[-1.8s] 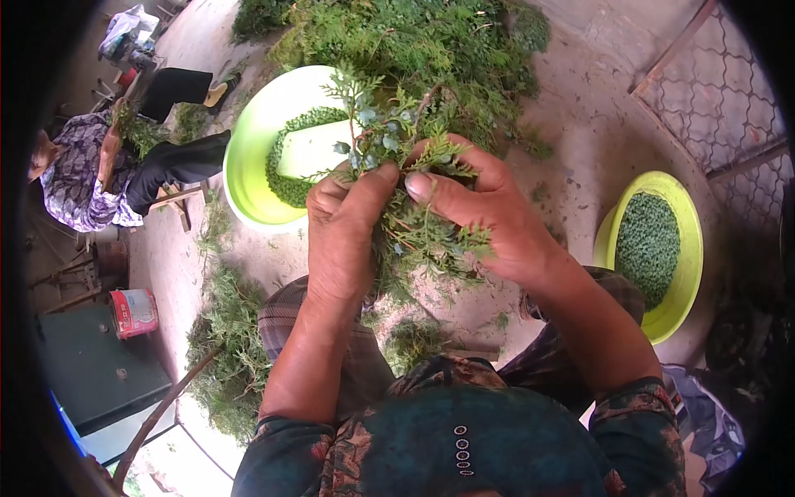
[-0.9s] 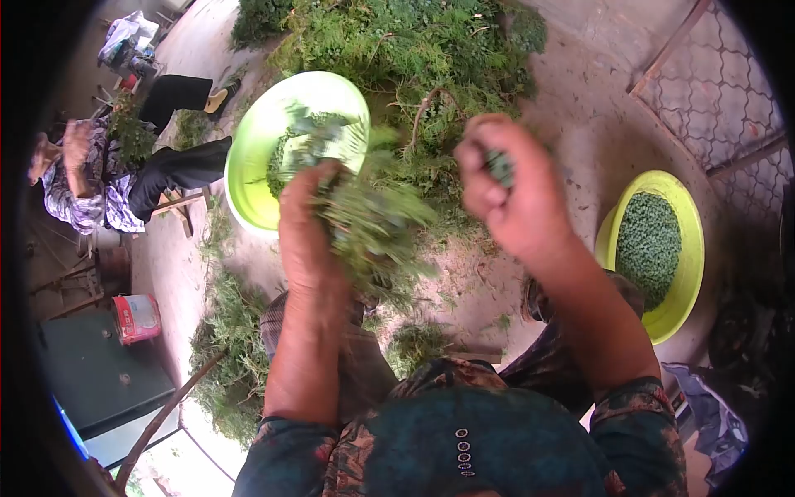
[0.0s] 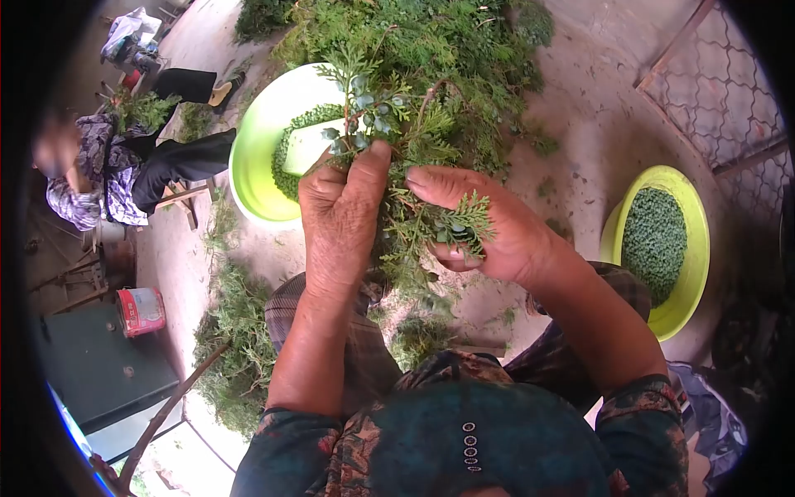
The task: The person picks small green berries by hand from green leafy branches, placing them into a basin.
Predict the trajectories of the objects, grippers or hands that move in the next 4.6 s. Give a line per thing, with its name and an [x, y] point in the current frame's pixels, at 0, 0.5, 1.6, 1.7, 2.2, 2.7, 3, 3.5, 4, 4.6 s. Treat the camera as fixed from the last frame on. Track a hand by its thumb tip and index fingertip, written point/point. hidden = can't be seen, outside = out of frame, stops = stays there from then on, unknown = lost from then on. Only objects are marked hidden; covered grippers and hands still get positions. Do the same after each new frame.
leafy cypress sprig with berries: [400, 193] [313, 178] [352, 195] [350, 196] [359, 155] [412, 137] [404, 140] [419, 153] [445, 174] [415, 165]
handful of green berries: [462, 236] [474, 186] [431, 233] [433, 238] [495, 182] [475, 174] [471, 183] hidden hidden hidden
left hand: [380, 143]/[383, 172] [287, 133]/[296, 137] [332, 133]/[349, 138] [327, 137]/[330, 139] [349, 140]/[343, 137] [464, 175]/[427, 135] [429, 159]/[402, 132] [374, 140]/[394, 129] [392, 138]/[422, 140] [379, 139]/[389, 149]
right hand: [431, 167]/[409, 198] [457, 160]/[456, 166] [401, 207]/[399, 217] [407, 211]/[404, 229] [500, 138]/[475, 154] [481, 134]/[459, 149] [463, 139]/[452, 145] [756, 188]/[749, 182] [478, 212]/[492, 150] [479, 234]/[471, 252]

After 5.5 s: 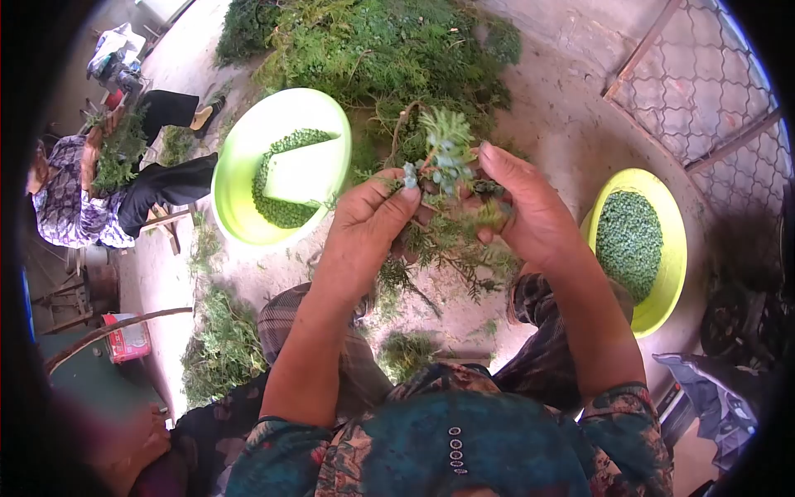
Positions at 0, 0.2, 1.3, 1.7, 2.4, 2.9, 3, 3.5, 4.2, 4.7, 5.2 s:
leafy cypress sprig with berries: [441, 199] [440, 204] [422, 175] [427, 172] [444, 178] [433, 177] [434, 176] [446, 211] [432, 194] [422, 201] [380, 183]
handful of green berries: [494, 205] [513, 163] [470, 207] hidden hidden hidden hidden [518, 166] [506, 158] [463, 176] [542, 167]
left hand: [413, 186]/[420, 178] [420, 193]/[426, 192] [437, 178]/[408, 147] [423, 180]/[417, 157] [429, 188]/[433, 176] [425, 185]/[424, 171] [426, 186]/[426, 172] [433, 181]/[433, 171] [426, 185]/[427, 182] [421, 177]/[422, 177] [366, 163]/[375, 156]
right hand: [490, 148]/[475, 164] [545, 121]/[501, 140] [471, 191]/[444, 177] [491, 156]/[474, 163] [474, 156]/[466, 167] [441, 184]/[443, 178] [441, 184]/[443, 176] [515, 116]/[500, 146] [512, 115]/[500, 143] [436, 181]/[440, 168] [532, 145]/[520, 166]

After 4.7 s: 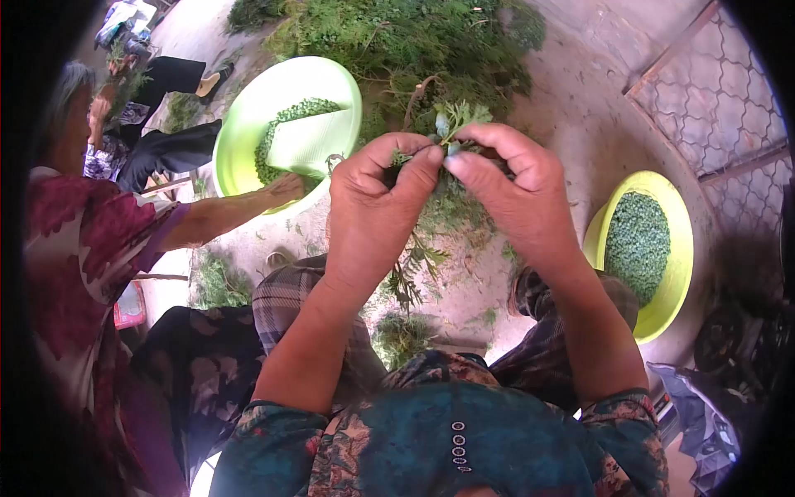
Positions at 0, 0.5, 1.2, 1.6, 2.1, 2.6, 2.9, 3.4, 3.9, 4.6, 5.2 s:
leafy cypress sprig with berries: [437, 180] [391, 156] [415, 220] [394, 208] [388, 206] [432, 183] [449, 194] [415, 191] [449, 181] [402, 167] [345, 205]
handful of green berries: [487, 157] [581, 158] [488, 166] [497, 183] [492, 168] [504, 182] [499, 167] [574, 140] [487, 189] [487, 170] [473, 208]
left hand: [439, 154]/[439, 153] [376, 132]/[387, 126] [430, 154]/[429, 151] [399, 134]/[400, 148] [392, 134]/[392, 132] [431, 155]/[440, 150] [453, 171]/[453, 164] [422, 151]/[425, 160] [452, 164]/[450, 174] [400, 141]/[403, 154] [335, 120]/[342, 125]
right hand: [456, 159]/[461, 145] [572, 131]/[558, 154] [441, 173]/[463, 160] [486, 141]/[472, 155] [502, 120]/[474, 145] [495, 142]/[487, 155] [470, 162]/[467, 141] [582, 108]/[563, 111] [487, 143]/[461, 141] [459, 170]/[460, 163] [459, 165]/[445, 178]

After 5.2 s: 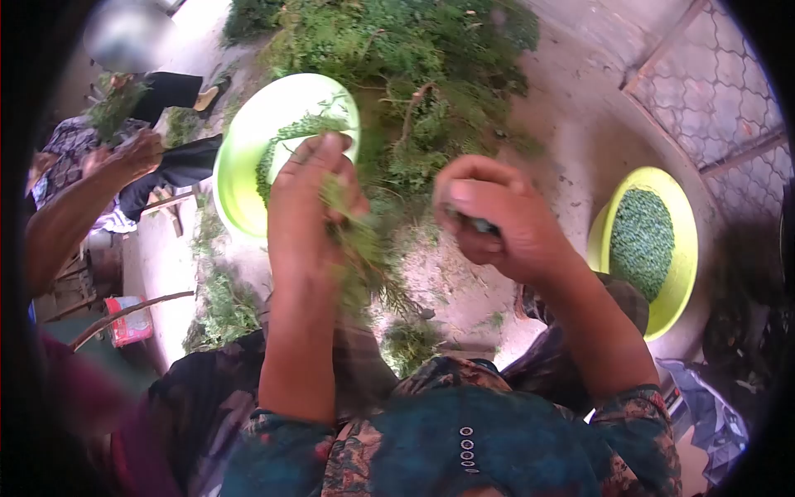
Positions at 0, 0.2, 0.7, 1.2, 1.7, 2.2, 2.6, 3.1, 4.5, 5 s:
leafy cypress sprig with berries: [348, 224] [288, 188] [251, 190] hidden hidden hidden hidden hidden hidden hidden
handful of green berries: [475, 222] [502, 175] [552, 150] [694, 155] hidden hidden hidden hidden hidden hidden
handful of green berries: hidden hidden hidden hidden hidden hidden hidden [530, 233] [521, 238] [512, 242]
left hand: [334, 139]/[341, 143] [254, 139]/[271, 131] [228, 169]/[234, 160] [258, 249]/[258, 245] [427, 204]/[424, 203] [446, 251]/[446, 249] [490, 237]/[491, 237] [531, 239]/[531, 233] [443, 222]/[445, 213] [468, 243]/[475, 234]
right hand: [459, 181]/[446, 194] [507, 136]/[482, 157] [558, 109]/[532, 121] [704, 135]/[679, 118] [617, 266]/[616, 263] [508, 227]/[504, 218] [531, 220]/[528, 217] [539, 223]/[530, 228] [524, 232]/[517, 234] [510, 232]/[505, 236]

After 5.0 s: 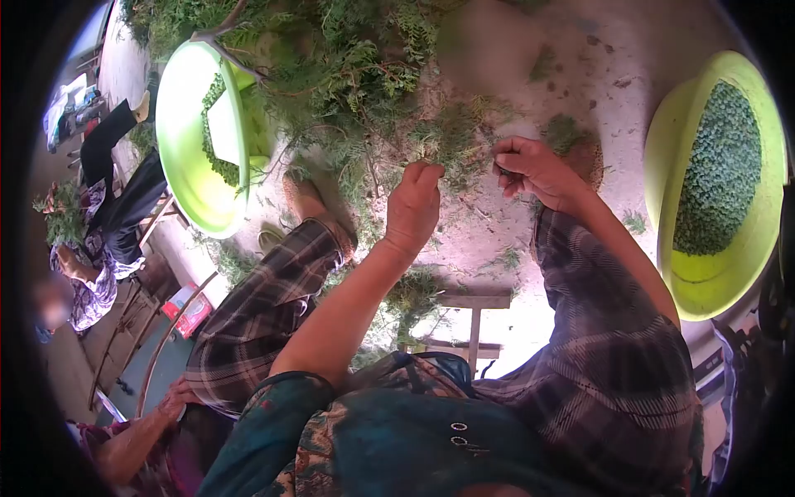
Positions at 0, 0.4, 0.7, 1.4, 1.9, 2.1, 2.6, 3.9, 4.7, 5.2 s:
handful of green berries: [507, 170] [472, 185] [478, 186] [495, 175] [508, 168] [513, 165] [500, 184] [529, 138] [535, 139] [533, 144]
left hand: [430, 182]/[438, 167] [462, 181]/[459, 160] [459, 179]/[452, 159] [418, 168]/[424, 164] [361, 199]/[367, 191] [420, 194]/[415, 189] [474, 192]/[472, 188] [451, 79]/[443, 71] [469, 66]/[469, 52] [461, 69]/[460, 56]
right hand: [500, 155]/[495, 157] [472, 172]/[472, 188] [461, 165]/[473, 186] [462, 153]/[464, 154] [502, 125]/[505, 140] [503, 143]/[504, 156] [491, 162]/[485, 175] [532, 115]/[515, 124] stops

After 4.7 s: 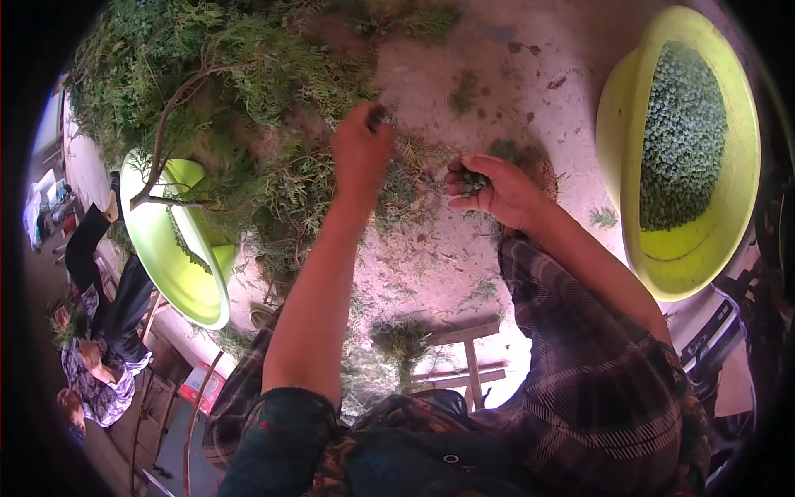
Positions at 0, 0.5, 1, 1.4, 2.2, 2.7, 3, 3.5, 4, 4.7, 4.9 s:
long curved cypress branch: [255, 72] [255, 72] [255, 72] [255, 72] [326, 103] [308, 118] [308, 118] [208, 185] [161, 278] [189, 291] [189, 301]
left hand: [387, 127]/[384, 110] [383, 126]/[380, 113] [368, 119]/[358, 107] [443, 179]/[442, 165] [403, 193]/[397, 173] [388, 253]/[381, 223] [263, 263]/[203, 259] unknown
right hand: [468, 158]/[454, 169] [465, 160]/[453, 173] [471, 159]/[459, 172] [467, 151]/[450, 162] [472, 155]/[465, 172] [694, 143]/[706, 116] unknown

